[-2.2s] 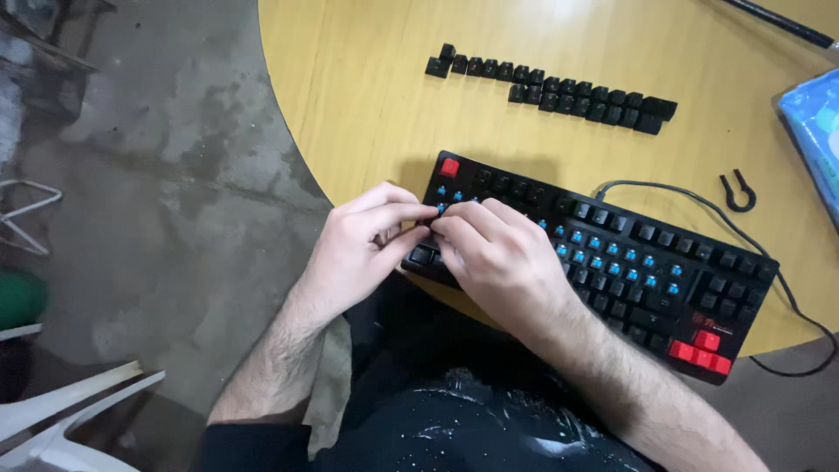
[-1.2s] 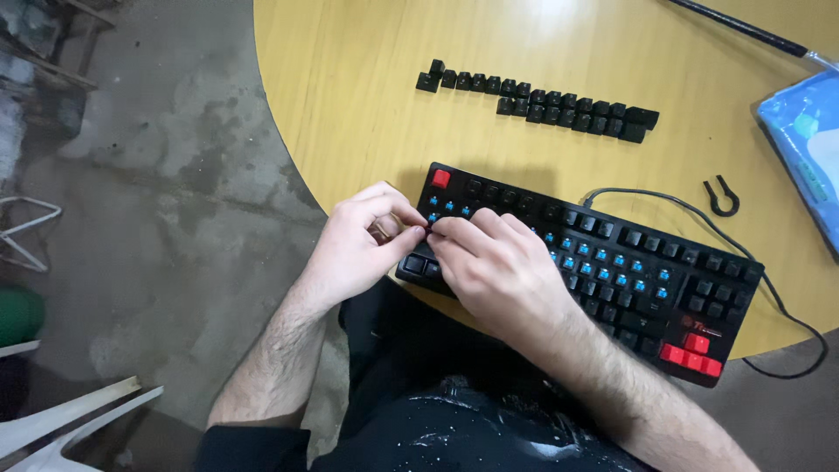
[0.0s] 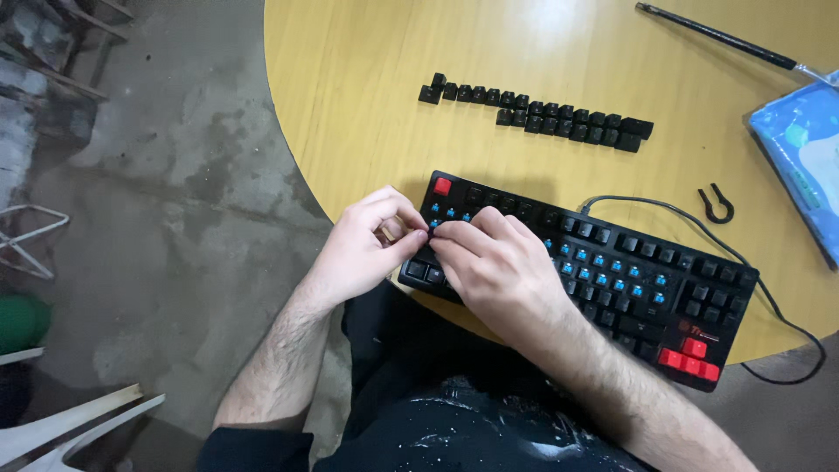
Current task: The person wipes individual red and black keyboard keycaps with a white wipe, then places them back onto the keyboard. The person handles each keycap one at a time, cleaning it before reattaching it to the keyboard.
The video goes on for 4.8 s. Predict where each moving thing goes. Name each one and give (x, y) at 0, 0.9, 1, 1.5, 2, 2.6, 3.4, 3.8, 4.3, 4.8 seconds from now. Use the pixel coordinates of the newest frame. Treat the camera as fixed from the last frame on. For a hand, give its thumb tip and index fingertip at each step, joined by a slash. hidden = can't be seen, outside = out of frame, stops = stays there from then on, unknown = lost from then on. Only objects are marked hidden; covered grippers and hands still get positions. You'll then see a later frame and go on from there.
white wipe: hidden hidden (512, 324) (546, 388) (551, 394) (555, 397) (568, 359) (583, 306) (631, 307) (661, 322)
wide black keycap: (429, 94) (429, 94) (429, 94) (429, 94) (429, 94) (429, 94) (409, 153) (465, 201) (563, 286) (622, 293)
left hand: (420, 237)/(423, 229) (428, 244)/(436, 234) (431, 243)/(429, 235) (433, 240)/(430, 238) (434, 238)/(409, 221) (411, 124)/(416, 103) (416, 160)/(409, 154) (554, 294)/(563, 283) (577, 296)/(561, 288) (620, 302)/(625, 282)
right hand: (443, 247)/(445, 246) (460, 257)/(455, 252) (470, 294)/(474, 287) (499, 356)/(500, 350) (503, 361)/(503, 357) (504, 366)/(506, 359) (565, 381)/(559, 343) (574, 311)/(587, 303) (623, 289)/(628, 282) (640, 293)/(642, 291)

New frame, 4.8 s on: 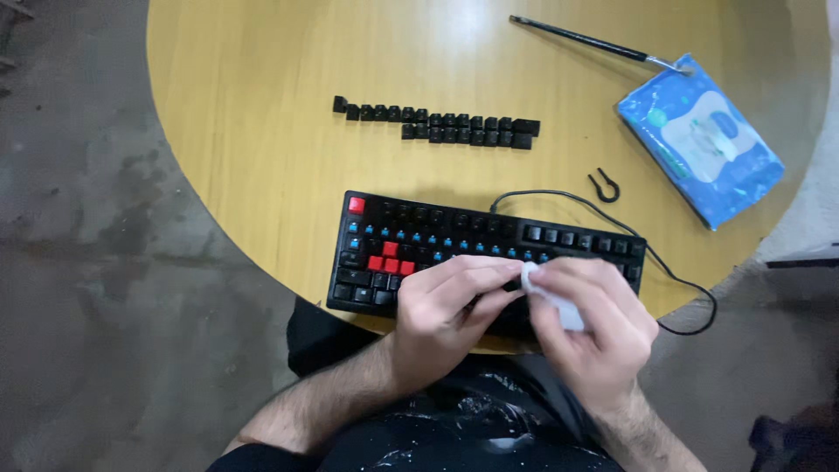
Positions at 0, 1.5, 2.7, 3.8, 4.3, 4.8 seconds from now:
white wipe: (556, 300) (576, 308) (579, 303) (580, 306) stops
wide black keycap: (515, 281) hidden hidden (539, 283) hidden hidden
left hand: (517, 289)/(517, 270) (531, 289)/(542, 274) (537, 286)/(536, 278) (541, 284)/(541, 281) (540, 286)/(543, 281) (541, 283)/(547, 278)
right hand: (535, 277)/(536, 275) (562, 284)/(557, 287) (570, 280)/(560, 281) (562, 283)/(560, 282) stops

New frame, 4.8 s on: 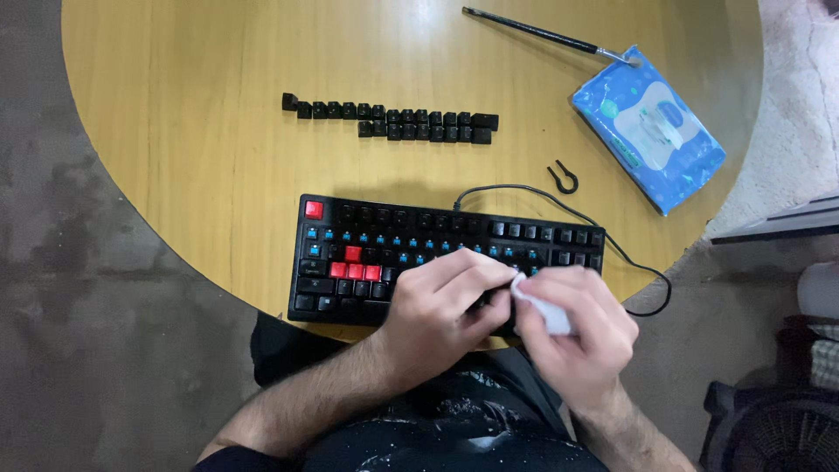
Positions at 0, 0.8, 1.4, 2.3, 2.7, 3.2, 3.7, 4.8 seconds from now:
white wipe: (545, 309) (536, 306) (583, 290) (465, 354) stops
wide black keycap: hidden (503, 280) (500, 282) (303, 255) (313, 255) stops
small black keycap: (364, 130) (364, 130) (364, 130) (364, 130) (364, 130) (364, 130) (364, 130) (361, 157)
left hand: (508, 283)/(513, 278) (508, 289)/(519, 262) (507, 288)/(523, 262) (297, 262)/(301, 263) (305, 258)/(302, 261) (305, 255)/(299, 264) (348, 297)/(323, 268) (359, 165)/(357, 161)
right hand: (525, 284)/(525, 286) (517, 292)/(514, 285) (544, 256)/(554, 285) (426, 341)/(430, 341) (419, 348)/(428, 345) stops

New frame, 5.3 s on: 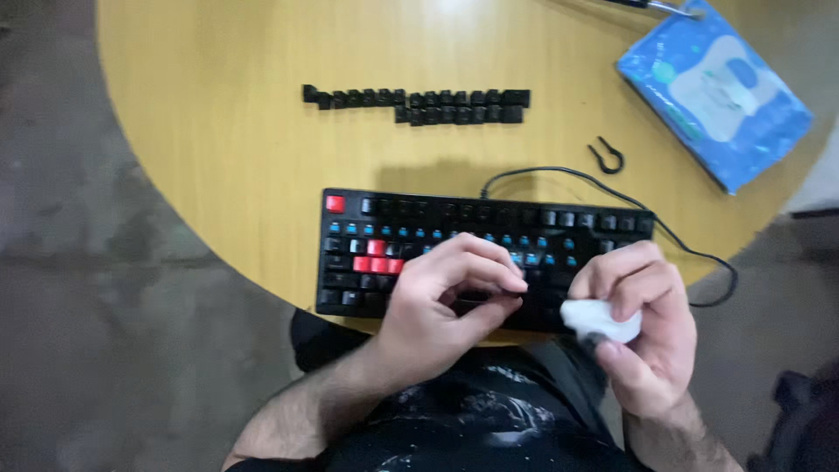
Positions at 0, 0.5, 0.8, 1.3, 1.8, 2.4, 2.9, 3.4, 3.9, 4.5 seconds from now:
white wipe: (599, 320) (641, 323) (641, 326) (627, 340) (612, 344) (611, 312) (608, 327) (604, 332) (609, 323) (666, 342)
small black keycap: (516, 292) (590, 301) (591, 294) (584, 298) (576, 301) (570, 308) (562, 300) (561, 304) (570, 296) (581, 292)
left hand: (520, 295)/(521, 288) (603, 307)/(599, 293) (595, 299)/(608, 276) (593, 308)/(591, 306) (582, 303)/(592, 284) (580, 314)/(570, 295) (566, 298)/(566, 292) (575, 295)/(585, 285) (577, 301)/(581, 281) (562, 301)/(582, 282)
right hand: (605, 344)/(616, 318) (636, 305)/(652, 303) (618, 307)/(629, 306) (599, 313)/(607, 315) (586, 321)/(594, 322) (596, 292)/(589, 290) (590, 305)/(585, 307) (588, 308)/(584, 310) (594, 297)/(595, 299) (598, 299)/(650, 346)

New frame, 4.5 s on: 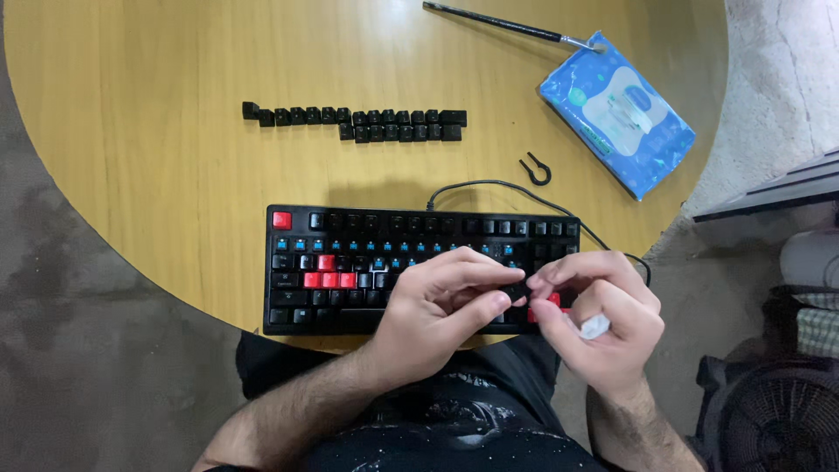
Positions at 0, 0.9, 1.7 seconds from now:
white wipe: (594, 326) (415, 288) hidden
small black keycap: (520, 287) (379, 267) (370, 266)
left hand: (505, 297)/(521, 278) (375, 327)/(358, 336) (378, 325)/(359, 335)
right hand: (536, 294)/(582, 332) (378, 271)/(394, 276) (378, 266)/(376, 265)

